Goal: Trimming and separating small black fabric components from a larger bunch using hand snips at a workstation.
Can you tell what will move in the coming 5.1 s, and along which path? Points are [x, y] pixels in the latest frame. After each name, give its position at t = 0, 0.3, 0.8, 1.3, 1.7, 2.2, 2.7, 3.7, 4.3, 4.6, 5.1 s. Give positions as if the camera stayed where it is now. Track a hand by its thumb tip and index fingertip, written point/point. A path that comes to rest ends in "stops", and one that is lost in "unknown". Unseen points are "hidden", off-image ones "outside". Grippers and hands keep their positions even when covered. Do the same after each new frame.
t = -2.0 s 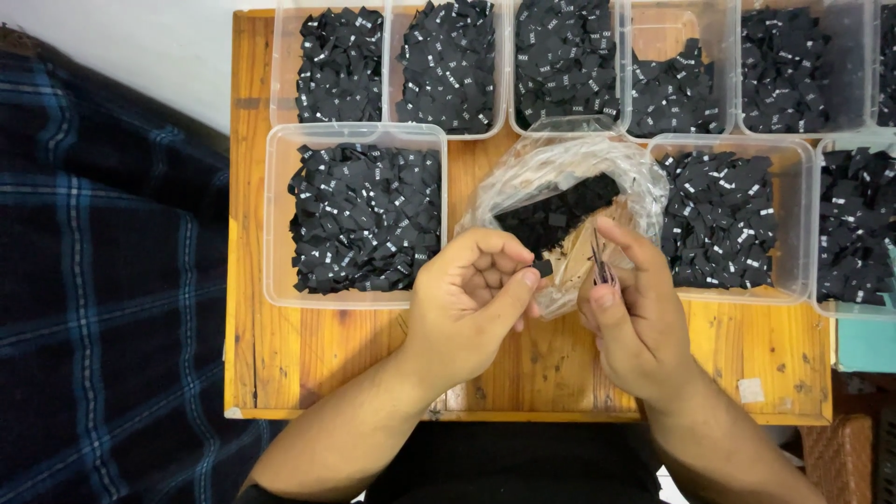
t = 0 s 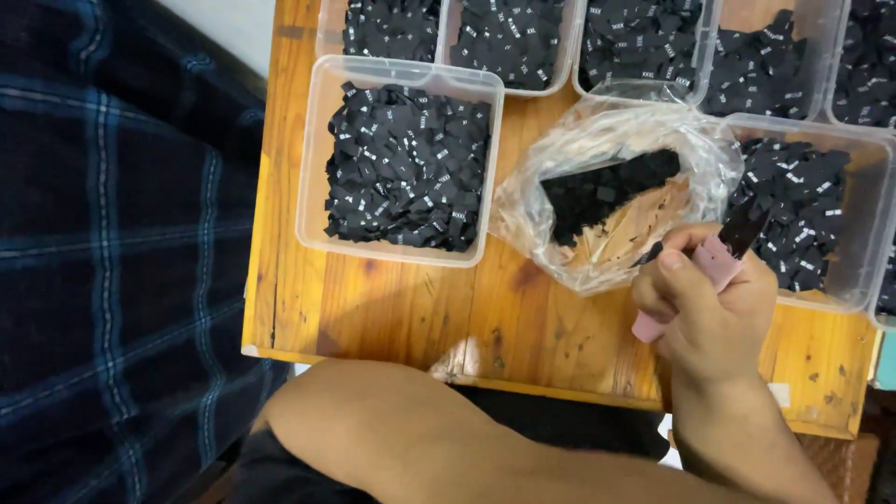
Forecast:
pink-handled thread snips: [718, 259] [827, 238] [788, 38] [809, 50] [802, 208] [743, 213] [753, 210] [717, 225] [709, 232] [703, 220] [694, 230]
right hand: [669, 251]/[667, 264] [755, 213]/[755, 230] [743, 70]/[736, 73] [751, 55]/[749, 37] [738, 203]/[710, 163] [693, 208]/[670, 170] [696, 210]/[679, 178] [649, 211]/[650, 201] [645, 215]/[650, 206] [650, 208]/[652, 191] [657, 221]/[633, 216]

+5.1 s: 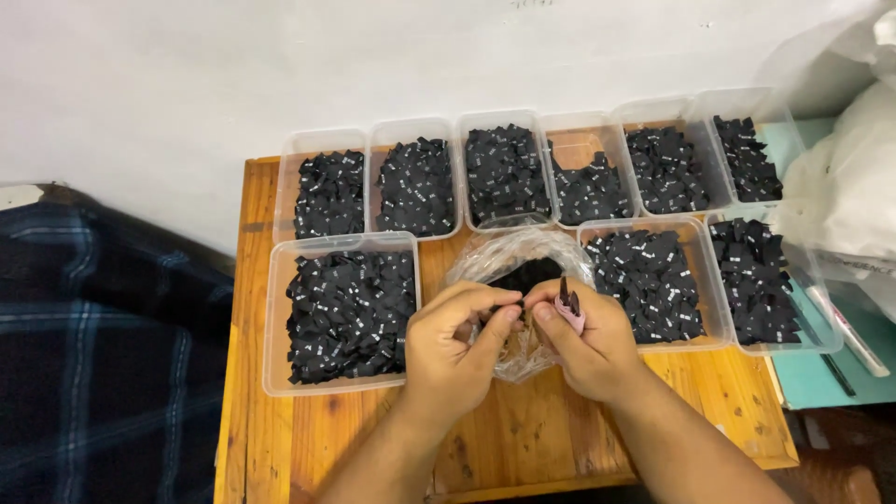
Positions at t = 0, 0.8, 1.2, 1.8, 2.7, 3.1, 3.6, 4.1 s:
pink-handled thread snips: [568, 308] [575, 313] [574, 311] [548, 318] [540, 327] stops
right hand: [541, 307]/[527, 307] [535, 310]/[531, 315] [585, 304]/[538, 307] [545, 318]/[523, 323] [536, 333]/[530, 342] [537, 332]/[528, 337] [541, 335]/[531, 340] [537, 334]/[530, 344]

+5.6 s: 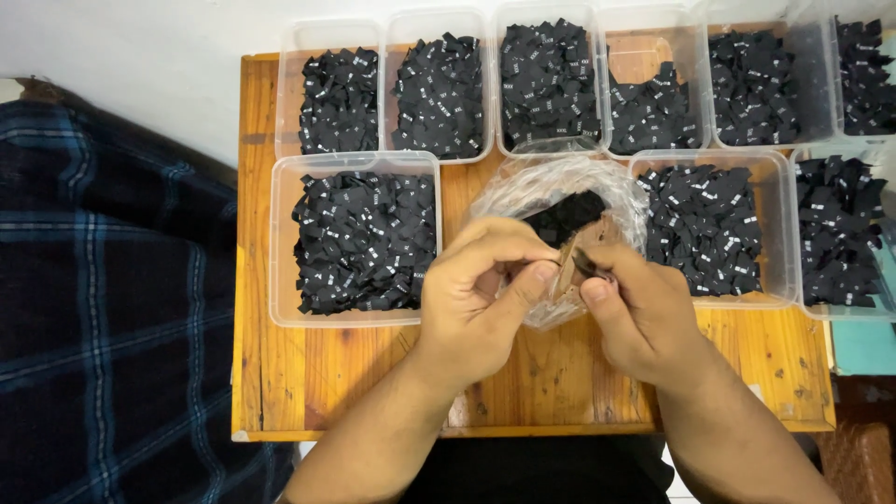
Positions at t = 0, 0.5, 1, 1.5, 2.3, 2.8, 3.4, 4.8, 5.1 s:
pink-handled thread snips: [594, 269] [623, 282] [625, 286] [643, 275] [631, 273] [641, 265] [631, 267] [595, 278] [592, 275]
small black fabric label: [559, 262] [564, 267] [576, 281] [569, 270] [577, 272] [570, 265] [572, 264] [548, 258] [548, 258]
left hand: [553, 263]/[557, 257] [567, 274]/[564, 262] [579, 285]/[575, 273] [560, 271]/[554, 255] [570, 268]/[578, 261] [565, 266]/[562, 251] [571, 267]/[566, 255] [532, 251]/[539, 246] [532, 252]/[541, 248]
right hand: [595, 275]/[578, 282] [566, 283]/[572, 265] [569, 284]/[570, 267] [586, 278]/[583, 267] [580, 271]/[583, 267] [593, 269]/[589, 263] [577, 265]/[579, 259] [575, 284]/[568, 266] [573, 279]/[569, 266]

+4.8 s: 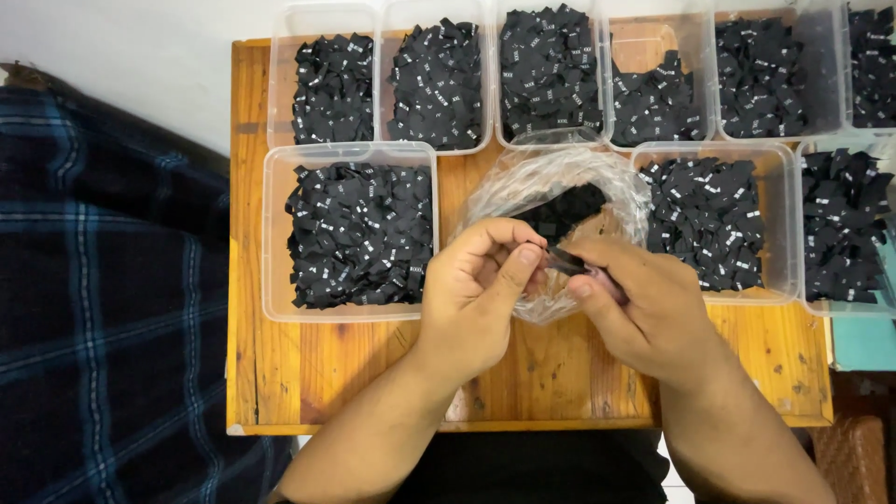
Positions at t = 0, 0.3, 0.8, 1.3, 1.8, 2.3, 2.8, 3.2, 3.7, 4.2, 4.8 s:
pink-handled thread snips: [595, 273] [592, 270] [591, 272] [590, 271] [591, 272] [587, 266] [590, 263] [590, 263] [592, 263] [639, 261] [638, 269]
small black fabric label: [547, 253] [547, 253] [546, 253] [546, 253] [548, 253] [543, 246] [544, 245] [545, 246] [547, 246] [552, 247] [570, 277]
left hand: [530, 246]/[538, 241] [530, 247]/[539, 242] [531, 249]/[538, 244] [531, 252]/[537, 245] [533, 254]/[538, 246] [529, 244]/[536, 241] [531, 248]/[536, 239] [532, 248]/[536, 240] [533, 250]/[537, 242] [545, 259]/[549, 237] [559, 274]/[558, 235]
right hand: [574, 280]/[567, 261] [572, 274]/[568, 261] [572, 273]/[568, 264] [571, 273]/[569, 263] [572, 273]/[566, 263] [573, 269]/[564, 264] [581, 263]/[563, 271] [582, 258]/[565, 272] [583, 256]/[564, 273] [597, 258]/[596, 239] [588, 267]/[587, 268]

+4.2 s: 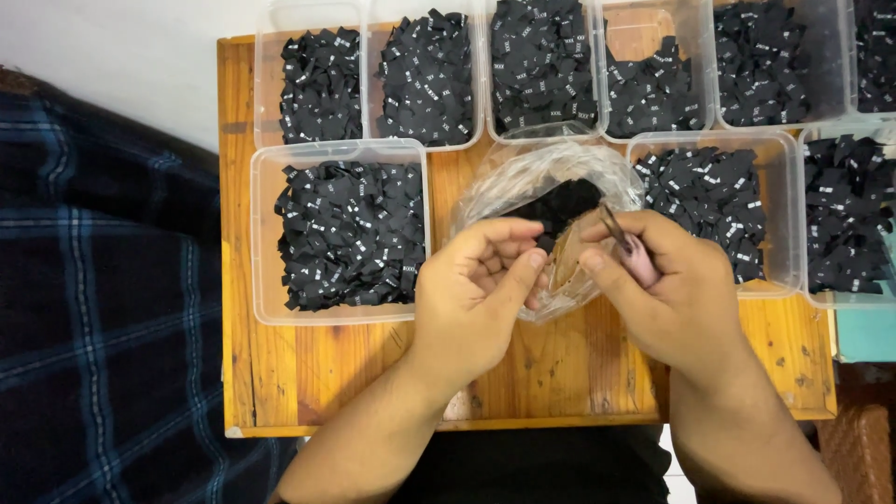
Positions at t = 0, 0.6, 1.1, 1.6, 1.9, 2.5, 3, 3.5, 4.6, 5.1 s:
pink-handled thread snips: [634, 256] [633, 264] [640, 273] [640, 262] [636, 260] [751, 166] [660, 87] [736, 121] [652, 228] [585, 284]
small black fabric label: [545, 244] [564, 274] [567, 272] [564, 259] [568, 258] [618, 144] [656, 57] hidden hidden hidden
left hand: [537, 256]/[541, 233] [551, 271]/[550, 232] [551, 270]/[556, 252] [543, 269]/[532, 251] [550, 269]/[539, 254] [450, 238]/[454, 233] [330, 209]/[344, 196] [355, 228]/[376, 206] [358, 217]/[369, 217] [489, 290]/[508, 302]
right hand: [591, 254]/[590, 234] [582, 263]/[581, 264] [584, 268]/[580, 254] [597, 268]/[589, 258] [591, 256]/[591, 264] [689, 144]/[680, 174] [630, 101]/[623, 118] [671, 115]/[662, 95] [600, 213]/[592, 198] [543, 297]/[530, 284]

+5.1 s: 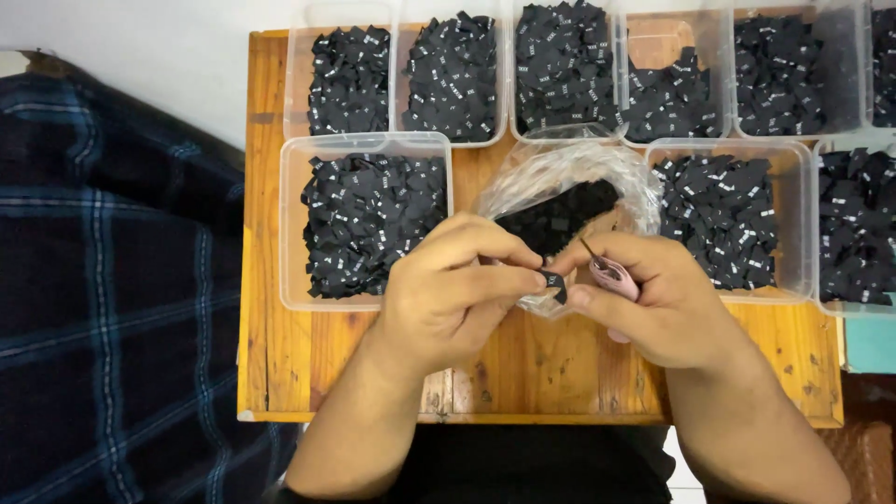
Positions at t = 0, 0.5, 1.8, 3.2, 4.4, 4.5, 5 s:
pink-handled thread snips: [612, 276] [628, 264] [608, 260] [622, 252] [574, 261] stops
small black fabric label: [554, 284] [561, 263] [543, 255] [548, 252] [532, 259] stops
left hand: [525, 273]/[543, 286] [525, 264]/[532, 247] [536, 257]/[532, 249] [542, 255]/[548, 233] [523, 260]/[528, 242] stops
right hand: [571, 288]/[556, 275] [575, 267]/[574, 266] [554, 262]/[553, 245] [562, 256]/[562, 242] [557, 268]/[546, 259] stops

